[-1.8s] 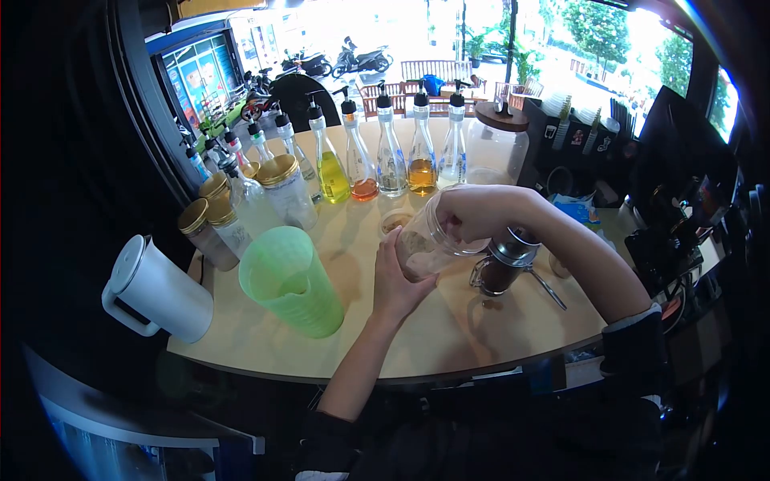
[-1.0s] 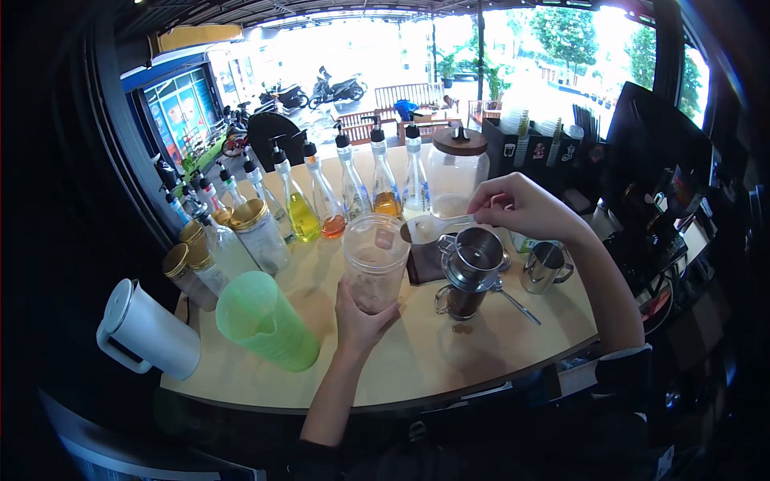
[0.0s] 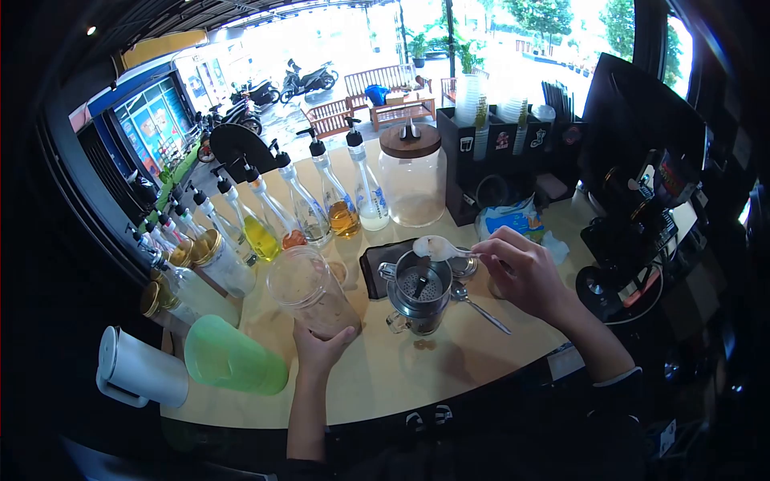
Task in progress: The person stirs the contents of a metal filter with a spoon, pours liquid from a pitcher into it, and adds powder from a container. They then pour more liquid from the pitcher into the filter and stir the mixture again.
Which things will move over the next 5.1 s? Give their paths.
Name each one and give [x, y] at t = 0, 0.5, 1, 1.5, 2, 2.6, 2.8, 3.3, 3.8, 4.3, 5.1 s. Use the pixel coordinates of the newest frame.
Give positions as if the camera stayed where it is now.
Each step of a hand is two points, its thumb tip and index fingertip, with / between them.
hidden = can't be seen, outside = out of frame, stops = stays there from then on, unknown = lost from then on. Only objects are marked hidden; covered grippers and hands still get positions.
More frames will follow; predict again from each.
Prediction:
white plastic spoon: [451, 250] [461, 266] [386, 258] hidden hidden hidden hidden hidden hidden hidden hidden
small steel pitcher: [498, 286] [498, 286] [498, 286] [498, 286] [498, 286] [512, 270] [512, 254] [475, 225] [458, 228] [453, 235] [454, 239]
left hand: [351, 327]/[320, 296] [352, 327]/[319, 299] [351, 325]/[302, 300] [327, 323]/[269, 302] [417, 306]/[369, 244] [424, 300]/[390, 236] [423, 300]/[390, 245] [425, 307]/[393, 251] stops
right hand: [485, 256]/[480, 250] [498, 273]/[494, 266] [444, 263]/[430, 255] [315, 261]/[295, 253] [527, 240]/[528, 228] [532, 256]/[528, 264] [533, 232]/[531, 244] [479, 194]/[496, 197] [455, 199]/[481, 193] [450, 207]/[463, 198] [448, 211]/[471, 204]

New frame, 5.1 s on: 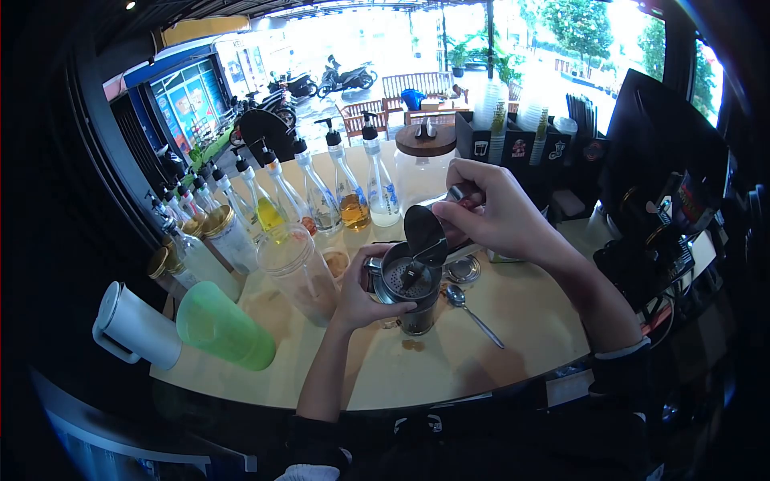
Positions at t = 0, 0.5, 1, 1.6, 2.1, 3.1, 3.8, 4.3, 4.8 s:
metal drip coffee filter: [408, 275] [408, 276] [408, 275] [409, 276] [409, 276] [410, 276] [412, 273] [405, 264] [401, 256]
small steel pitcher: [438, 231] [437, 229] [440, 223] [433, 221] [438, 218] [446, 221] [441, 223] [448, 220] [462, 208]
left hand: [414, 305]/[391, 242] [414, 305]/[391, 243] [414, 305]/[392, 244] [415, 307]/[392, 244] [416, 308]/[394, 245] [414, 306]/[392, 244] [414, 305]/[396, 240] [410, 292]/[390, 232] [405, 288]/[381, 219]
right hand: [438, 204]/[463, 198] [434, 201]/[462, 196] [440, 198]/[456, 188] [433, 193]/[460, 186] [436, 188]/[464, 183] [447, 188]/[473, 188] [438, 193]/[465, 188] [450, 189]/[478, 188] [468, 180]/[494, 177]

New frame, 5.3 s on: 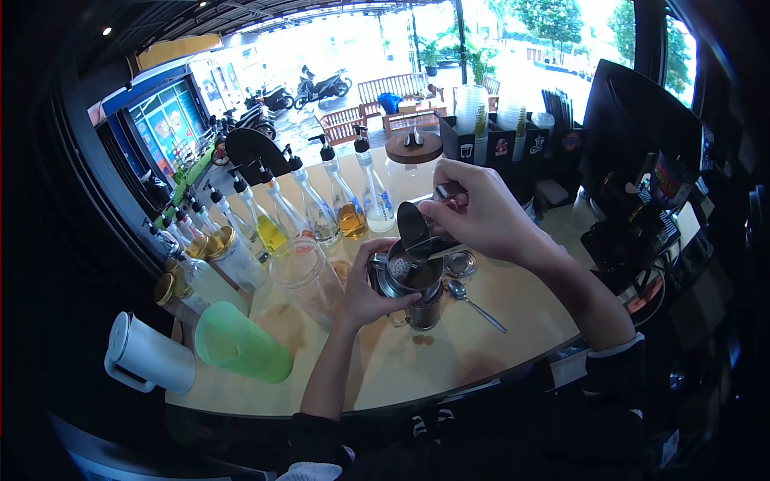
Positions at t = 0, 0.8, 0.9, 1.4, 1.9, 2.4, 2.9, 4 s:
metal drip coffee filter: [409, 271] [409, 270] [410, 270] [412, 271] [410, 265] [408, 260] [399, 247] [409, 267]
small steel pitcher: [427, 228] [424, 221] [426, 218] [435, 213] [440, 223] [446, 222] [511, 249] [517, 278]
left hand: [418, 295]/[390, 237] [418, 295]/[393, 236] [417, 295]/[393, 237] [420, 300]/[396, 240] [419, 293]/[393, 235] [415, 288]/[387, 230] [410, 270]/[377, 220] [418, 293]/[382, 240]
right hand: [426, 201]/[449, 196] [421, 195]/[445, 188] [422, 193]/[447, 186] [432, 188]/[455, 182] [435, 198]/[460, 190] [447, 195]/[471, 194] [524, 223]/[532, 231] [510, 257]/[520, 232]

